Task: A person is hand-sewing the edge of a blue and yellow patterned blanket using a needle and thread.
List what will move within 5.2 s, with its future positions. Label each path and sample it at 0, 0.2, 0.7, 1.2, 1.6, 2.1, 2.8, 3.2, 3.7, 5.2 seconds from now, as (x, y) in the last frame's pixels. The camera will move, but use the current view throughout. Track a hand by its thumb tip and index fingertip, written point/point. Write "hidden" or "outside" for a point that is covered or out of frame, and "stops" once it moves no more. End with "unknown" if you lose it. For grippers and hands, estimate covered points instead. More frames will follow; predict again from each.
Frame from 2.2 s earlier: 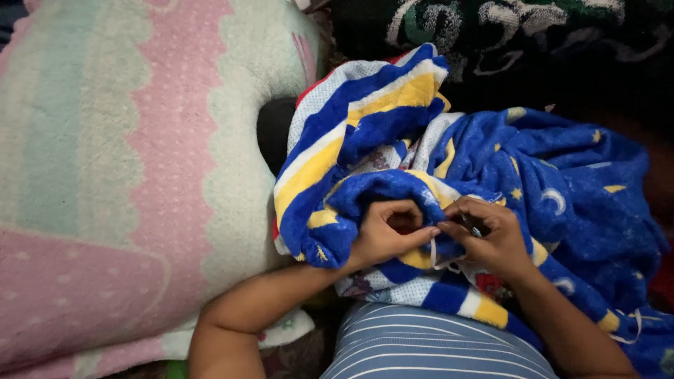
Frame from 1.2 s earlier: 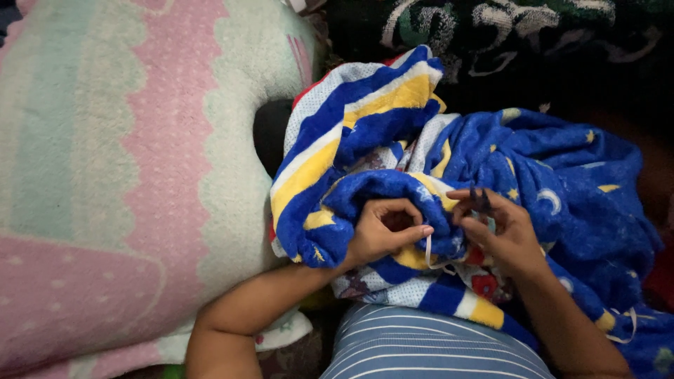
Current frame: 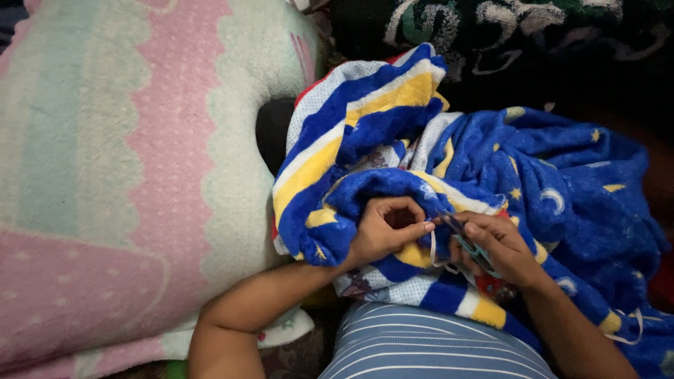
right hand: (467, 226)/(444, 228) (466, 225)/(440, 220) (467, 226)/(442, 218) (466, 227)/(442, 221) (465, 227)/(441, 221) (466, 227)/(441, 219) (465, 227)/(442, 221) (465, 227)/(443, 221) (463, 227)/(440, 218) (462, 234)/(441, 208)

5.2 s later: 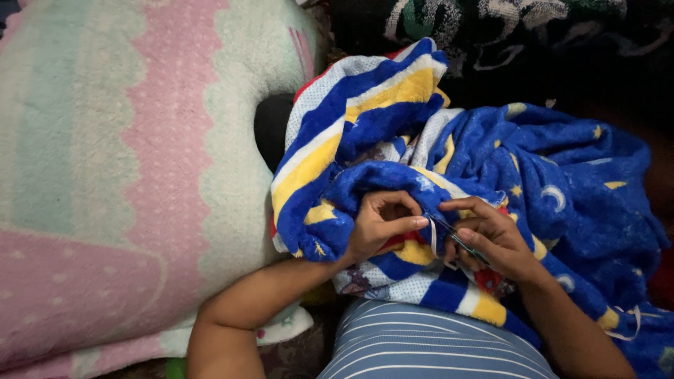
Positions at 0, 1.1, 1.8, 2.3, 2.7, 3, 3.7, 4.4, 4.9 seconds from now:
small teal thread snips: (463, 243) (472, 232) (478, 228) (482, 240) (463, 243) (463, 242) (456, 243) stops
left hand: (429, 224)/(422, 221) (433, 241)/(426, 236) (437, 235)/(428, 236) (432, 223)/(424, 226) (429, 223)/(419, 226) (430, 223)/(420, 224) (425, 218)/(419, 220) (426, 227)/(419, 228) (427, 229)/(420, 229)
right hand: (462, 232)/(440, 205) (438, 235)/(458, 206) (441, 227)/(461, 209) (481, 243)/(463, 221) (463, 227)/(439, 218) (462, 229)/(438, 213) (458, 239)/(439, 213) (454, 242)/(441, 218) (448, 239)/(438, 219)

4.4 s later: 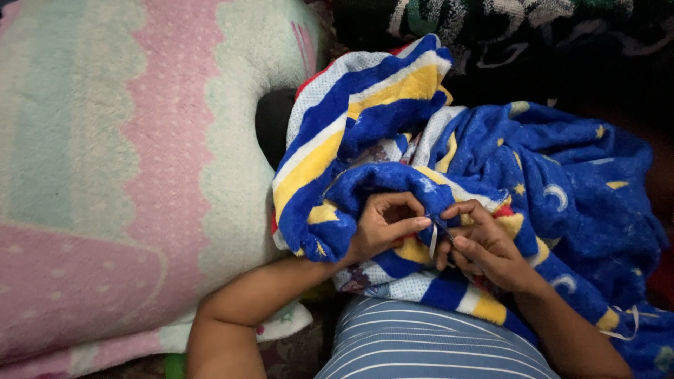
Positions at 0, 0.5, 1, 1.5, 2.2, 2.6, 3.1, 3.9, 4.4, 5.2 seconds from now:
small teal thread snips: (455, 240) (455, 241) (474, 239) (470, 237) (468, 235) (471, 235) (471, 247) (468, 240) stops
left hand: (429, 225)/(422, 226) (430, 227)/(423, 227) (438, 238)/(434, 233) (437, 232)/(431, 235) (438, 228)/(431, 232) stops
right hand: (457, 240)/(444, 216) (451, 237)/(441, 217) (442, 238)/(450, 209) (439, 229)/(445, 217) (439, 229)/(444, 224) (445, 227)/(443, 222) (440, 250)/(439, 230) (442, 242)/(437, 226) (442, 241)/(438, 226) (437, 243)/(435, 226)

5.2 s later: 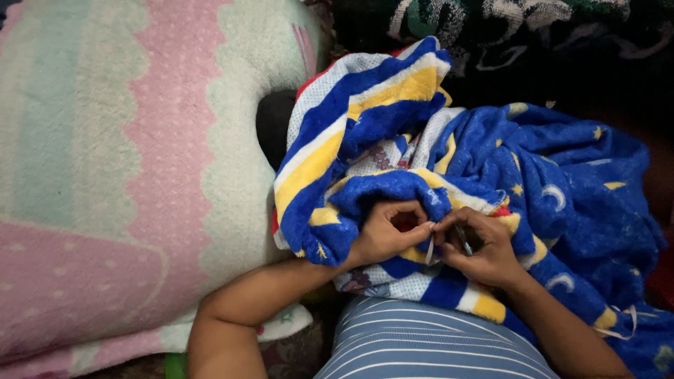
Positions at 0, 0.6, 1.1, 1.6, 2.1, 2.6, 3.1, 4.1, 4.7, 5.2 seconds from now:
small teal thread snips: (464, 241) (466, 229) (468, 239) (465, 239) (452, 237) (451, 234) (451, 234) (470, 241) stops
left hand: (436, 225)/(427, 230) (430, 220)/(423, 223) (427, 216)/(422, 220) (426, 217)/(422, 221) (426, 218)/(426, 221) (424, 214)/(427, 218) (427, 219)/(427, 220) (431, 229)/(433, 228) (440, 236)/(422, 232) (435, 233)/(430, 228)
right hand: (436, 242)/(434, 226) (444, 242)/(436, 214) (473, 232)/(436, 219) (466, 225)/(442, 203) (454, 234)/(437, 218) (457, 230)/(438, 217) (459, 234)/(442, 218) (453, 239)/(450, 213) (440, 230)/(444, 222) (442, 229)/(444, 225)

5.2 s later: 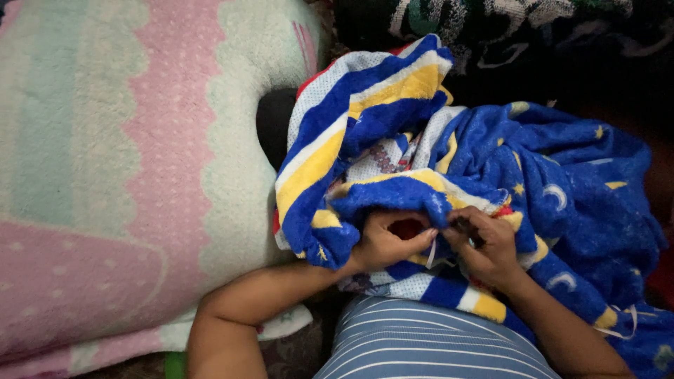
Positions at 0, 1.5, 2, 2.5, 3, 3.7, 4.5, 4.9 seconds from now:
small teal thread snips: (471, 236) (454, 235) (454, 235) (474, 240) (471, 237) (470, 251) (453, 234) (454, 236)
left hand: (437, 232)/(432, 227) (431, 225)/(428, 221) (440, 225)/(434, 221) (439, 244)/(437, 238) (446, 231)/(435, 228) (435, 219)/(429, 212) (426, 219)/(425, 216) (428, 226)/(429, 219)
right hand: (444, 228)/(446, 224) (460, 233)/(442, 215) (454, 231)/(441, 216) (438, 240)/(446, 221) (444, 230)/(447, 222) (472, 244)/(447, 226) (460, 231)/(440, 216) (460, 237)/(441, 217)

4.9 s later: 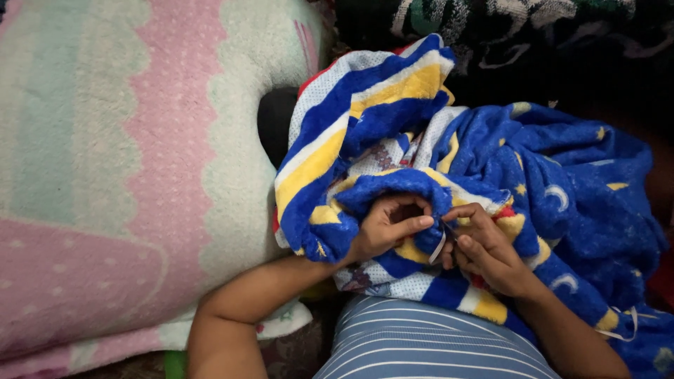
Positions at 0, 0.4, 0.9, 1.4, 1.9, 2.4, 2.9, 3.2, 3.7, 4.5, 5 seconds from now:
small teal thread snips: (455, 237) (454, 238) (470, 249) (470, 241) (471, 225) (450, 237) (455, 235) (455, 235) (452, 235) (470, 234) (483, 244)
left hand: (429, 227)/(430, 220) (437, 226)/(435, 219) (436, 229)/(433, 222) (446, 239)/(432, 234) (434, 229)/(429, 223) (429, 220)/(422, 216) (436, 222)/(430, 217) (436, 225)/(432, 219) (436, 230)/(430, 221) (443, 239)/(437, 233) (436, 228)/(435, 223)
right hand: (461, 238)/(443, 218) (454, 236)/(441, 220) (464, 252)/(449, 219) (440, 236)/(442, 227) (459, 228)/(454, 217) (456, 240)/(438, 220) (460, 235)/(440, 220) (459, 235)/(441, 219) (452, 235)/(441, 220) (444, 230)/(447, 235) (493, 243)/(463, 216)

